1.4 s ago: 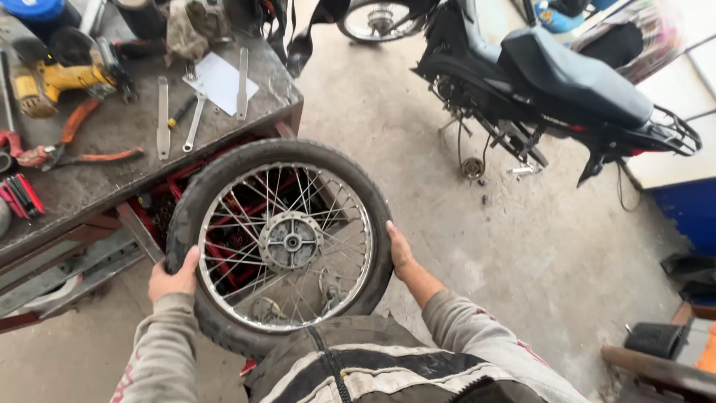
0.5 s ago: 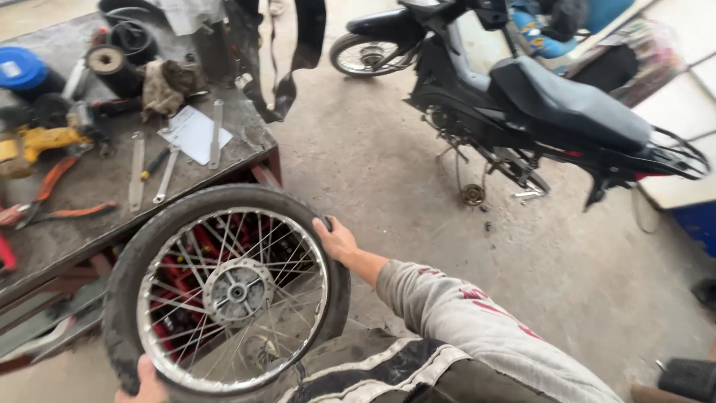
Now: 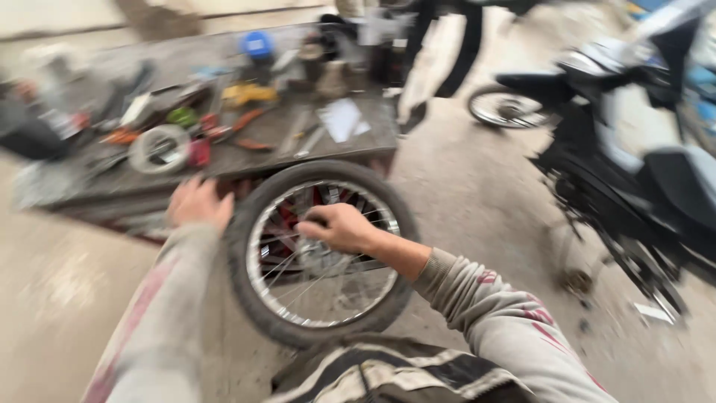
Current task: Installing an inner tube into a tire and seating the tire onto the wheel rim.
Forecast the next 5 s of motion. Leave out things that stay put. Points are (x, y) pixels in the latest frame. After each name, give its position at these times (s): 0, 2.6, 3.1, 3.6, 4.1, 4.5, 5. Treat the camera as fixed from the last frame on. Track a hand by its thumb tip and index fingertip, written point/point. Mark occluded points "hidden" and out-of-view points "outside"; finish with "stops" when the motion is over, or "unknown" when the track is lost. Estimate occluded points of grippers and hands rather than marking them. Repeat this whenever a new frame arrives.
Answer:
black rubber inner tube: (459, 58) outside outside (404, 118) (331, 244) (316, 264) (325, 271)
left hand: (230, 199)/(213, 180) (311, 285)/(304, 289) (317, 270)/(311, 269) (262, 279)/(262, 241) (186, 253)/(203, 265) (187, 263)/(191, 282) (208, 230)/(203, 225)
right hand: (300, 229)/(303, 223) outside outside outside (361, 128)/(358, 129) (347, 159)/(351, 156) (363, 228)/(377, 212)

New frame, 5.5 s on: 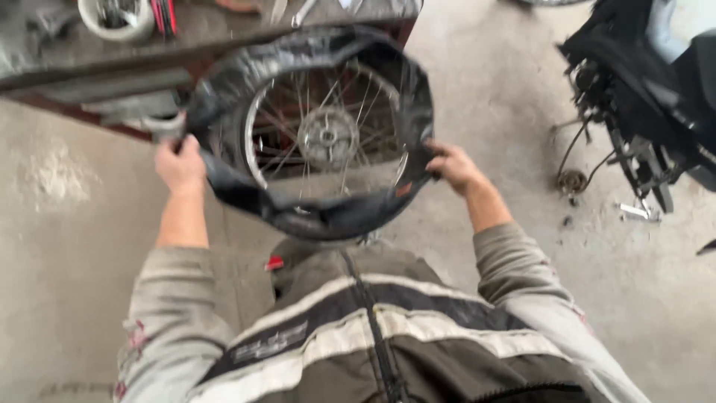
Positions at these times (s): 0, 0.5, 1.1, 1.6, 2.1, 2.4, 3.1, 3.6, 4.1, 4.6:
spoked motorcycle wheel with tire: (328, 137) (328, 137) (328, 137) (328, 137) (313, 106) (310, 105) (316, 106) (310, 114) (306, 110) (308, 96)
black rubber inner tube: (375, 209) (372, 187) (367, 194) (398, 166) (382, 153) (385, 156) (380, 152) (376, 147) (348, 127) (353, 149)
left hand: (192, 136)/(184, 137) (227, 121)/(202, 103) (203, 100)/(206, 100) (201, 113)/(164, 97) (307, 208)/(305, 173) (305, 198)/(307, 179) (303, 183)/(312, 173) (314, 198)/(318, 192) (265, 141)/(270, 125) (298, 177)/(304, 141)
right hand: (429, 166)/(422, 145) (408, 156)/(436, 143) (403, 182)/(427, 171) (408, 166)/(418, 157) (344, 224)/(342, 210) (337, 232)/(321, 204) (334, 215)/(326, 191) (325, 193)/(327, 194) (340, 206)/(340, 179) (391, 153)/(387, 134)

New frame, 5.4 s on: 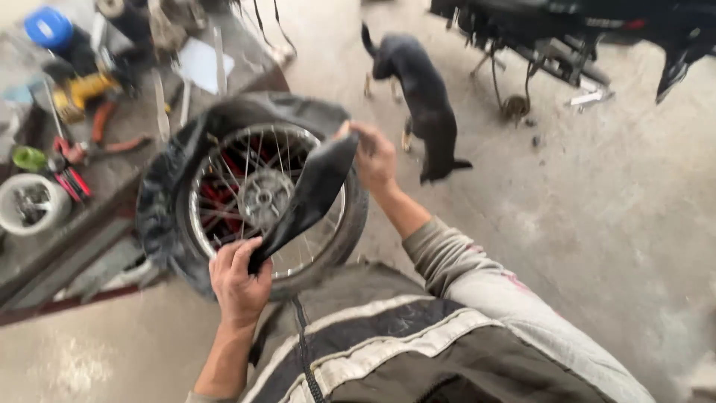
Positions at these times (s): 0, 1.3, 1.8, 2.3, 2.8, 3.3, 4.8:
spoked motorcycle wheel with tire: (266, 198) (265, 211) (278, 219) (280, 203) (275, 202) (268, 213) (247, 218)
black rubber inner tube: (319, 185) (317, 232) (338, 234) (334, 226) (343, 218) (340, 215) (313, 226)
left hand: (266, 259)/(258, 241) (285, 297)/(261, 278) (288, 306)/(272, 290) (228, 310)/(222, 328) (295, 253)/(293, 245) (316, 250)/(317, 243) (301, 264)/(295, 259)
right hand: (353, 140)/(351, 124) (337, 294)/(312, 272) (317, 295)/(301, 269) (326, 275)/(322, 269) (339, 293)/(325, 269) (328, 278)/(322, 271) (335, 281)/(314, 261)

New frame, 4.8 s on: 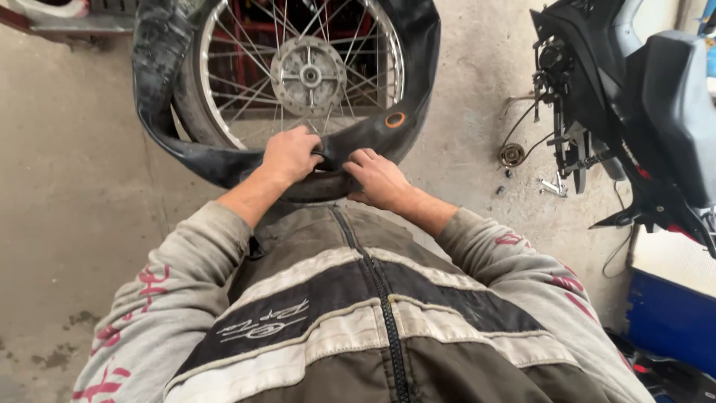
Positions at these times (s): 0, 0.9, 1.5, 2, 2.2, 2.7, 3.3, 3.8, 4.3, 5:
spoked motorcycle wheel with tire: (309, 75) (308, 85) (295, 101) (295, 98) (297, 99) (285, 92) (285, 112) (307, 112) (297, 125) (291, 127)
black rubber inner tube: (364, 134) (360, 138) (374, 145) (380, 132) (381, 133) (374, 125) (387, 111) (397, 120) (391, 102) (378, 62)
left hand: (321, 161)/(317, 151) (334, 163)/(325, 157) (351, 161)/(358, 177) (356, 151)/(369, 174) (362, 156)/(353, 169) (361, 150)/(348, 140) (356, 150)/(352, 147) (370, 151)/(367, 153) (382, 149)/(376, 151) (407, 137)/(387, 144)
right hand: (351, 200)/(345, 168) (347, 183)/(347, 178) (348, 189)/(347, 186) (346, 185)/(349, 183) (351, 191)/(355, 188) (372, 185)/(366, 170) (385, 186)/(373, 171) (396, 200)/(379, 177) (390, 210)/(370, 187) (383, 213)/(364, 196)

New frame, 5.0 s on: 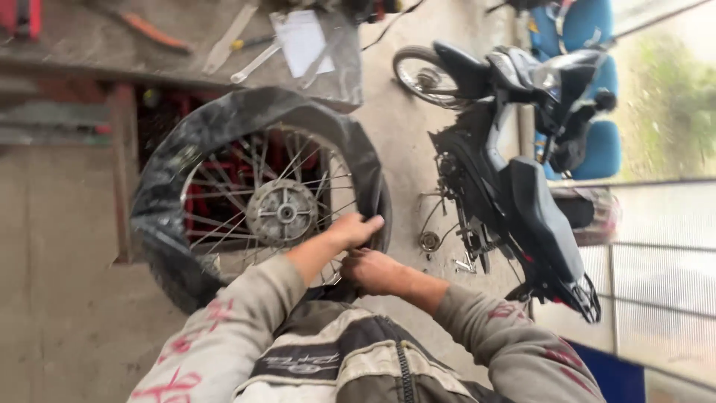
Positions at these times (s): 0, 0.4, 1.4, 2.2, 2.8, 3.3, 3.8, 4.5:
spoked motorcycle wheel with tire: (284, 213) (284, 207) (298, 201) (314, 205) (308, 206) (302, 202) (294, 204) (290, 209)
black rubber inner tube: (364, 168) (359, 159) (292, 125) (299, 128) (291, 130) (271, 124) (267, 125) (250, 139)
left hand: (385, 228)/(362, 233) (379, 212)/(366, 217) (263, 255)/(274, 254) (270, 269)/(278, 269) (279, 273)/(289, 264) (268, 279)/(273, 277) (274, 290)/(269, 287) (254, 305)/(251, 296)
right hand: (365, 295)/(348, 279) (357, 285)/(345, 271) (287, 308)/(282, 298) (288, 312)/(293, 292) (270, 304)/(267, 302) (280, 290)/(279, 286) (278, 287)/(280, 281) (293, 312)/(292, 304)

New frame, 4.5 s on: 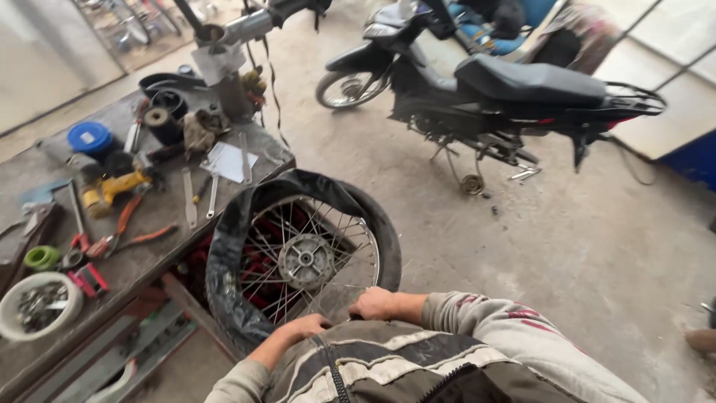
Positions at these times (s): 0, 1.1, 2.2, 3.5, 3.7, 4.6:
spoked motorcycle wheel with tire: (305, 260) (321, 252) (326, 236) (312, 246) (312, 245) (310, 251)
black rubber inner tube: (226, 252) (246, 232) (250, 223) (230, 255) (226, 256) (219, 233)
left hand: (335, 340)/(336, 335) (283, 343)/(295, 320) (240, 269)/(235, 274) (339, 312)/(343, 298) (339, 308)/(341, 302) (319, 310)/(327, 303)
right hand: (358, 322)/(356, 317) (364, 331)/(357, 313) (392, 265)/(399, 256) (366, 325)/(358, 314) (362, 319)/(352, 307) (352, 334)/(345, 331)

